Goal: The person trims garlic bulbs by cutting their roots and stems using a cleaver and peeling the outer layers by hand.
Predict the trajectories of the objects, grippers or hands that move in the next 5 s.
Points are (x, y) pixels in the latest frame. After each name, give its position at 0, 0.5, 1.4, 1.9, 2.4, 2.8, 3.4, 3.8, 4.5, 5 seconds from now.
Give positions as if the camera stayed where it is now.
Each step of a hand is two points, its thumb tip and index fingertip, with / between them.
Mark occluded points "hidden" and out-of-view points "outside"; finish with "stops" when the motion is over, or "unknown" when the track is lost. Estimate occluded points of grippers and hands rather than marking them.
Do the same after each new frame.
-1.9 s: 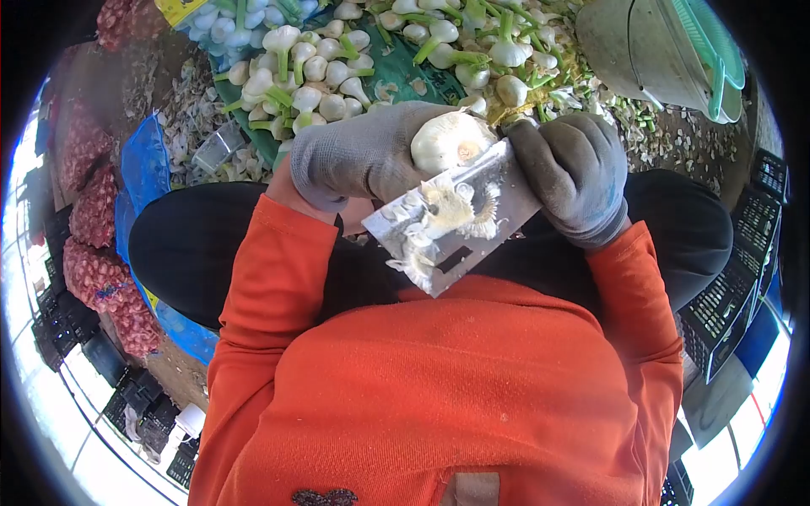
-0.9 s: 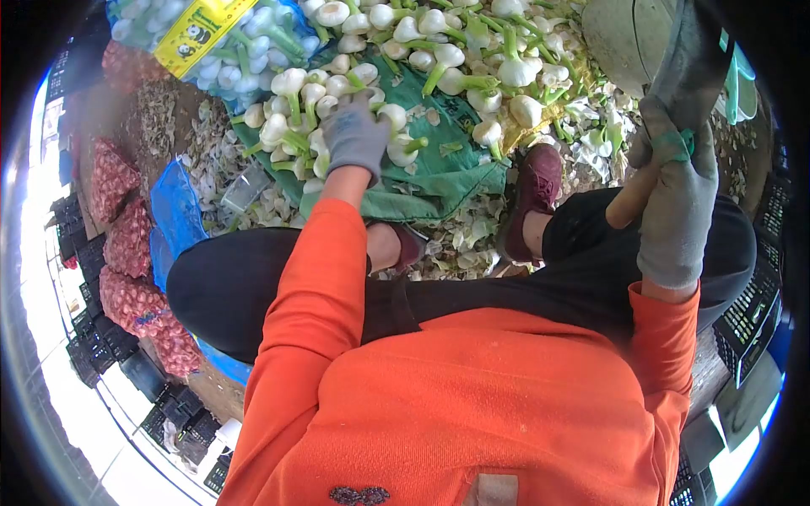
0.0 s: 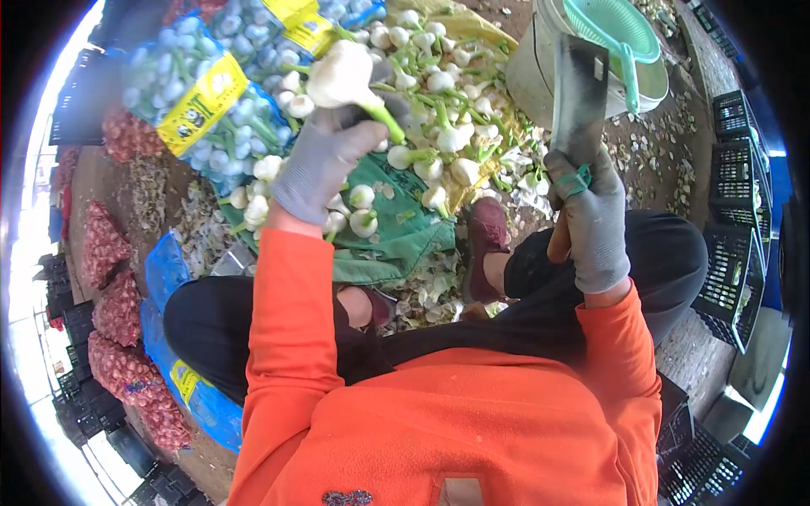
steel cleaver with wooden handle: (580, 99) (390, 280) (416, 278) (392, 287) (501, 129) (461, 144) (507, 116) (530, 127) (478, 104) (495, 114)
white garlic bulb with green stem: (342, 76) (411, 232) (406, 273) (389, 250) (354, 211) (357, 190) (394, 204) (330, 164) hidden hidden
left hand: (382, 128)/(390, 78) (437, 281)/(419, 216) (430, 332)/(437, 263) (411, 292)/(402, 222) (398, 237)/(367, 179) (400, 200)/(358, 160) (428, 206)/(399, 173) (356, 166)/(341, 153) (397, 166)/(393, 145) (380, 131)/(393, 132)
right hand: (554, 160)/(560, 137) (482, 284)/(477, 266) (482, 240)/(470, 218) (458, 254)/(438, 236) (491, 186)/(498, 174) (466, 208)/(473, 186) (499, 185)/(512, 171) (514, 176)/(515, 165) (475, 146)/(476, 152) (493, 160)/(495, 155)

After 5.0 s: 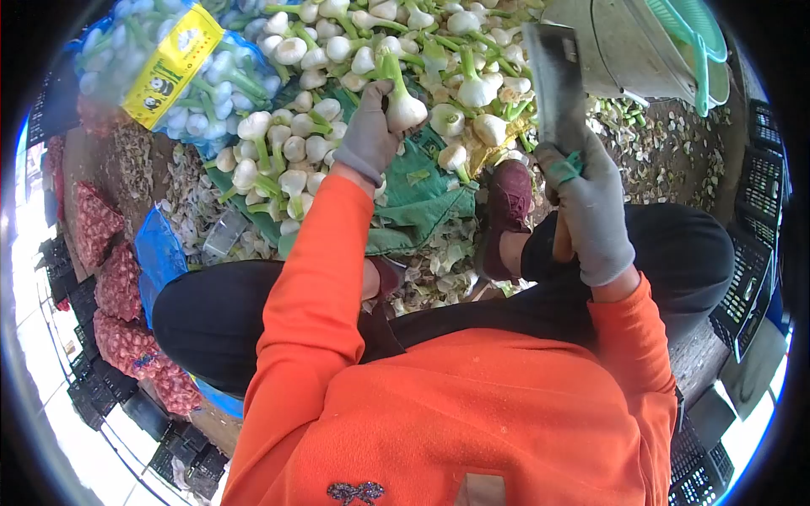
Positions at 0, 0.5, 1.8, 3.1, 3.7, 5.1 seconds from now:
steel cleaver with wooden handle: (557, 86) (528, 106) (523, 109) (416, 288) (417, 300) (612, 90)
white garlic bulb with green stem: (405, 110) (487, 127) (501, 180) (439, 187) (436, 217) (351, 142)
left hand: (391, 82)/(407, 83) (515, 169)/(503, 131) (489, 244)/(489, 173) (458, 245)/(443, 174) (460, 294)/(456, 223) (326, 141)/(355, 136)
right hand: (548, 148)/(549, 137) (564, 187)/(572, 169) (519, 211)/(541, 179) (496, 254)/(491, 235) (498, 263)/(484, 242) (575, 173)/(581, 144)

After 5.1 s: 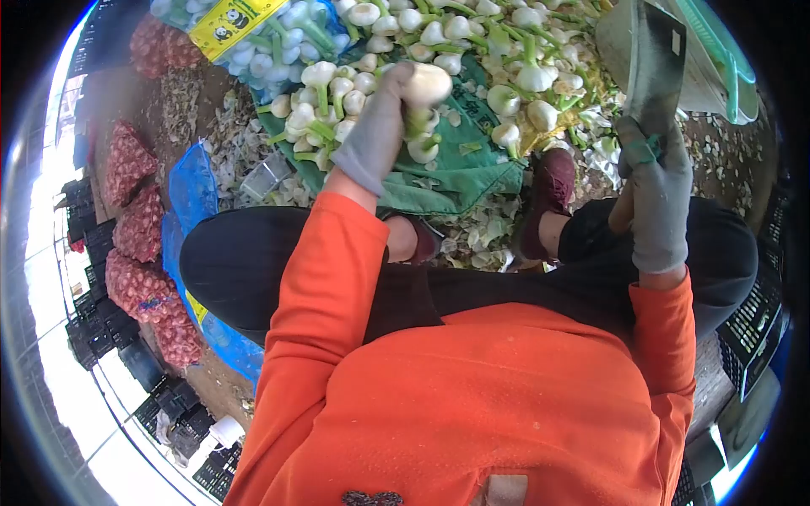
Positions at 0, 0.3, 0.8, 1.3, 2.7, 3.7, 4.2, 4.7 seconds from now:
steel cleaver with wooden handle: (656, 66) (642, 65) (634, 70) (607, 61) (588, 66) (478, 180) (494, 200) (644, 60)
white garlic bulb with green stem: (425, 86) (347, 96) hidden hidden hidden hidden hidden hidden
white garlic bulb with green stem: (506, 135) (506, 135) (515, 125) (534, 81) (534, 104) (534, 143) (559, 162) (459, 131)
left hand: (411, 69)/(430, 81) (364, 99)/(330, 93) (521, 145)/(500, 123) (516, 92)/(510, 86) (539, 147)/(502, 92) (512, 171)/(505, 93) (530, 204)/(537, 124) (505, 157)/(476, 83)
right hand: (628, 127)/(631, 110) (616, 118)/(619, 107) (616, 105)/(616, 95) (612, 122)/(625, 105) (593, 135)/(603, 122) (555, 187)/(551, 151) (567, 176)/(567, 142) (621, 115)/(627, 101)

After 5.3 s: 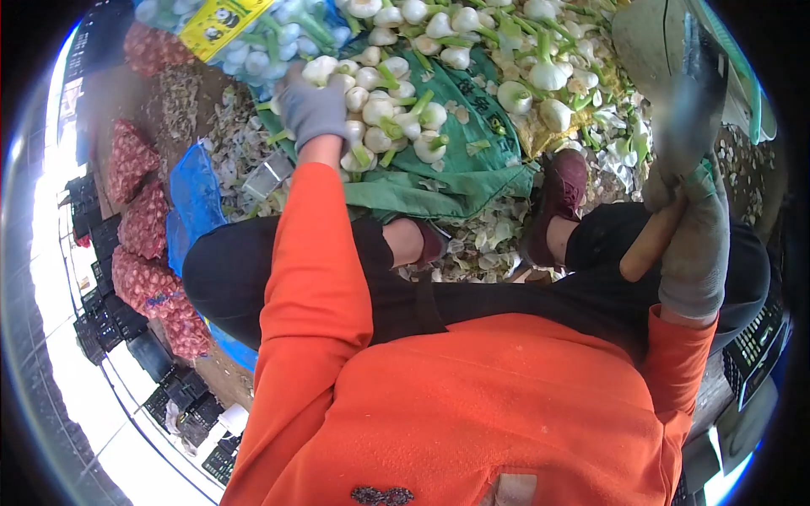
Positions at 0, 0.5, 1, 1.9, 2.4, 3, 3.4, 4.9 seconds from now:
steel cleaver with wooden handle: (695, 91) (660, 66) (590, 78) (576, 114) (493, 232) (516, 268) (633, 96) (504, 283)
white garlic bulb with green stem: (514, 96) (513, 86) (536, 109) (664, 348) (586, 354) (544, 346) (509, 357) (520, 381)
left hand: (339, 74)/(301, 63) (520, 80)/(504, 73) (604, 121)/(569, 98) (599, 244)/(565, 137) (535, 214)/(536, 142) (520, 296)/(555, 194) (450, 392)/(571, 302) (516, 302)/(554, 201)
right hand: (686, 152)/(663, 141) (644, 122)/(634, 113) (636, 153)/(640, 130) (604, 195)/(611, 179) (577, 230)/(577, 198) (591, 228)/(586, 200) (647, 156)/(656, 122) (575, 233)/(577, 210)

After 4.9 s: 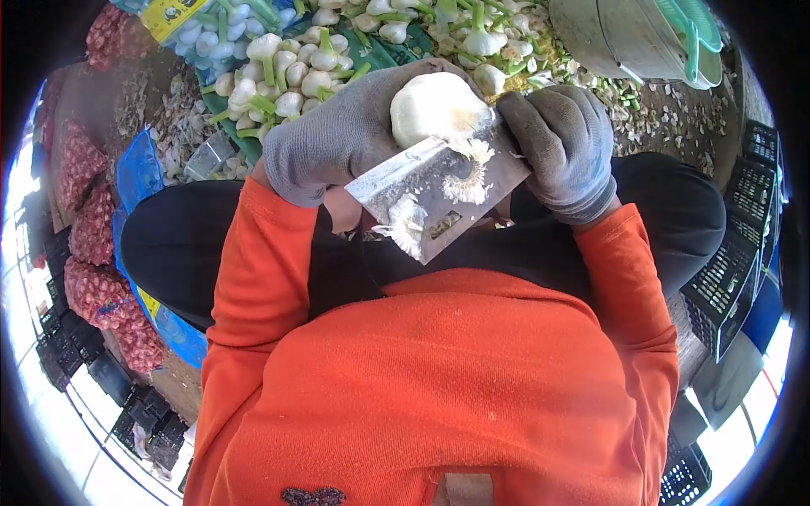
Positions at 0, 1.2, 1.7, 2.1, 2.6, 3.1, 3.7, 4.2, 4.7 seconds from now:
steel cleaver with wooden handle: (438, 190) (490, 56) (429, 68) (426, 66) (421, 68) (578, 9) (622, 18) outside (558, 12)
white garlic bulb with green stem: (439, 114) (438, 49) (424, 54) (428, 51) (432, 58) (429, 52) (262, 72) hidden hidden
white garlic bulb with green stem: hidden hidden outside outside outside outside outside outside (393, 12)
left hand: (449, 185)/(475, 94) (472, 88)/(427, 25) (460, 104)/(436, 51) (465, 100)/(448, 61) (457, 115)/(448, 75) (478, 98)/(427, 25) (279, 72)/(244, 66) (387, 9)/outside (410, 11)/(395, 13)
right hand: (505, 135)/(500, 100) (520, 109)/(523, 76) (507, 126)/(505, 103) (506, 121)/(507, 90) (501, 125)/(501, 94) (563, 57)/(572, 45) (628, 68)/(604, 58) (582, 24)/(568, 34) (554, 50)/(561, 44)

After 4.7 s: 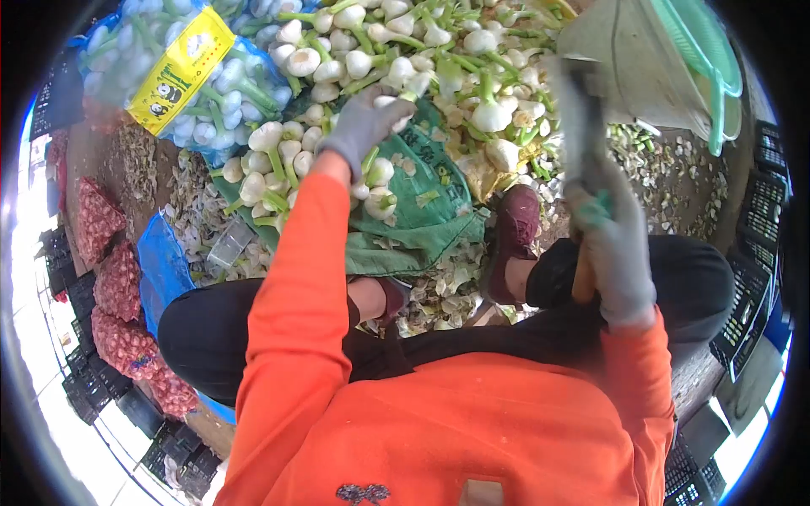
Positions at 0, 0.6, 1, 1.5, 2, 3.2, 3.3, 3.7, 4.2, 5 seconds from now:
steel cleaver with wooden handle: (581, 120) (559, 159) (579, 167) (500, 188) (423, 276) (617, 149) (633, 144) (589, 112) (578, 108) (574, 130)
white garlic bulb with green stem: (394, 111) (420, 213) (442, 295) (462, 247) (455, 245) (269, 183) (277, 186) hidden hidden hidden
white garlic bulb with green stem: (398, 111) (398, 111) (398, 111) (398, 111) (398, 111) (398, 111) (398, 111) (400, 108) (416, 133) (464, 221)
left hand: (412, 105)/(396, 99) (451, 192)/(431, 165) (440, 273)/(442, 198) (481, 262)/(461, 206) (458, 271)/(454, 205) (293, 177)/(261, 171) (284, 180)/(257, 175) (413, 120)/(389, 98) (419, 131)/(419, 130) (483, 210)/(486, 154)
right hand: (575, 183)/(581, 158) (570, 238)/(586, 222) (571, 238)/(590, 224) (526, 252)/(538, 238) (505, 283)/(496, 262) (580, 233)/(595, 190) (589, 228)/(605, 182) (563, 190)/(576, 154) (553, 184)/(566, 151) (576, 178)/(587, 163)

